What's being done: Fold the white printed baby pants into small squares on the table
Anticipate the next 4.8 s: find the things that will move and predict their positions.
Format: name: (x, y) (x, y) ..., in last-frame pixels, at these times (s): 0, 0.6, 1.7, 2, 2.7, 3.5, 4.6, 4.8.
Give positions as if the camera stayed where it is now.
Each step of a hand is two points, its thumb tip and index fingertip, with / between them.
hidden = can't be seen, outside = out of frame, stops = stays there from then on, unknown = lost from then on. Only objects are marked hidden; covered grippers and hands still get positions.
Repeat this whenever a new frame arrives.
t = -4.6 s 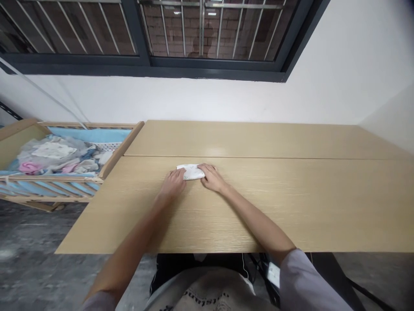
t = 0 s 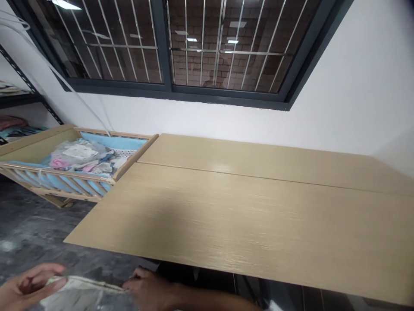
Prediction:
white printed baby pants: hidden (158, 233) (204, 205) (203, 204) (199, 204) (185, 212) (186, 208) (186, 208)

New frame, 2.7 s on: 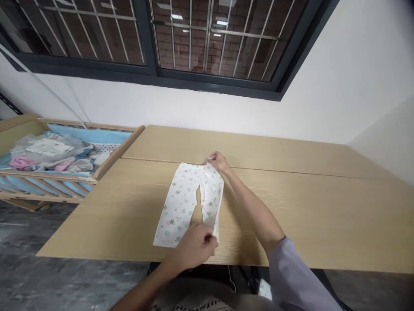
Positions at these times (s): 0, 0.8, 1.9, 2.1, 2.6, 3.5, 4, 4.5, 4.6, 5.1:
white printed baby pants: (193, 200) (178, 209) (179, 206) (179, 206) (179, 206) (184, 212) (184, 188) stops
left hand: (213, 240)/(211, 253) (156, 243)/(155, 258) (171, 265)/(177, 247) (170, 266)/(177, 247) (169, 257)/(173, 243) (159, 260)/(173, 250) (176, 171)/(178, 169) (187, 203)/(181, 194) (190, 215)/(182, 203) (191, 220)/(182, 206)
right hand: (209, 161)/(210, 158) (180, 164)/(180, 161) (171, 206)/(165, 194) (178, 185)/(173, 176) (181, 177)/(178, 166) (194, 254)/(189, 251) (193, 170)/(190, 169) (179, 183)/(175, 172) (174, 199)/(165, 186) (179, 191)/(171, 182)

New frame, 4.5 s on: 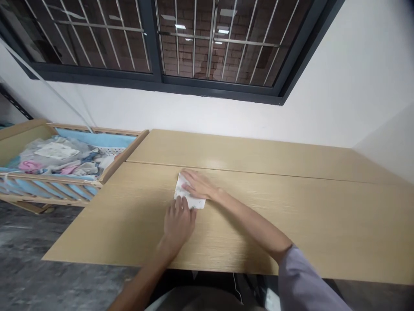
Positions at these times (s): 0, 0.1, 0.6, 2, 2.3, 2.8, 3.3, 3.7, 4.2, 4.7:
white printed baby pants: (190, 192) (190, 192) (190, 192) (192, 188) (192, 185) (191, 183) (191, 184) (191, 184) (195, 180) (197, 197)
left hand: (192, 207)/(186, 198) (195, 220)/(187, 208) (196, 226)/(187, 211) (180, 189)/(180, 190) (183, 176)/(183, 177) (190, 183)/(187, 170) (187, 188)/(180, 176) (189, 188)/(188, 178) (186, 183)/(185, 181) (191, 200)/(183, 202)
right hand: (184, 187)/(181, 176) (179, 203)/(170, 190) (183, 195)/(175, 186) (203, 188)/(201, 191) (203, 176)/(202, 175) (197, 182)/(197, 171) (194, 187)/(199, 175) (193, 190)/(195, 178) (203, 178)/(205, 167) (194, 186)/(196, 178)

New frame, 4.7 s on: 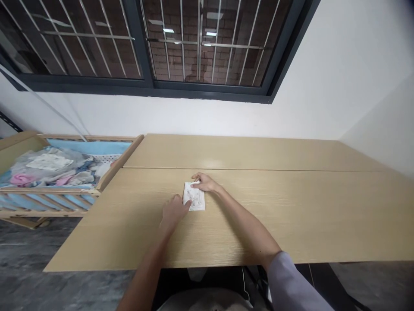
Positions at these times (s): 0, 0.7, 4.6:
white printed baby pants: (195, 196) (194, 196) (148, 242)
left hand: (189, 200)/(181, 203) (203, 220)/(195, 205) (90, 216)/(88, 213)
right hand: (191, 186)/(192, 178) (194, 198)/(184, 190) (182, 216)/(182, 207)

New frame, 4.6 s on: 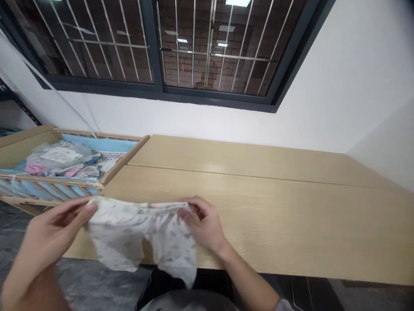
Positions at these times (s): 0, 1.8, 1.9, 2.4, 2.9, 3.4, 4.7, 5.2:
white printed baby pants: (144, 233) (189, 202) (189, 202) (176, 205) (173, 211) (171, 208) (171, 208) (175, 207)
left hand: (94, 203)/(92, 202) (229, 245)/(222, 250) (225, 243)/(219, 250) (175, 229)/(166, 245) (146, 240)/(143, 250) (153, 239)/(149, 237) (161, 234)/(163, 237) (154, 261)/(162, 249)

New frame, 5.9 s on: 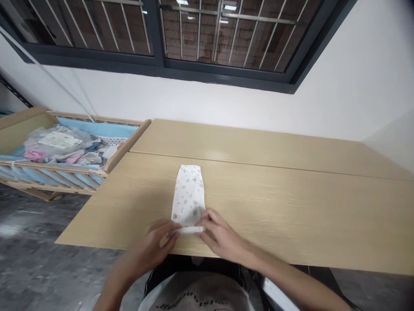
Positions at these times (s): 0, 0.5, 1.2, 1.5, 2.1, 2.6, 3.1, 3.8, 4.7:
white printed baby pants: (189, 200) (190, 182) (189, 183) (189, 183) (189, 183) (190, 181) (194, 180) (194, 177) (195, 177)
left hand: (175, 233)/(181, 229) (185, 164)/(186, 164) (199, 213)/(193, 201) (199, 214)/(195, 198) (196, 210)/(192, 197) (179, 200)/(182, 197) (182, 182)/(182, 184) (185, 168)/(184, 165) (195, 183)/(189, 169)
right hand: (200, 234)/(193, 230) (198, 165)/(198, 164) (179, 200)/(169, 190) (183, 188)/(176, 179) (189, 172)/(184, 162) (201, 201)/(197, 197) (205, 181)/(201, 183) (206, 167)/(206, 162) (198, 181)/(200, 168)

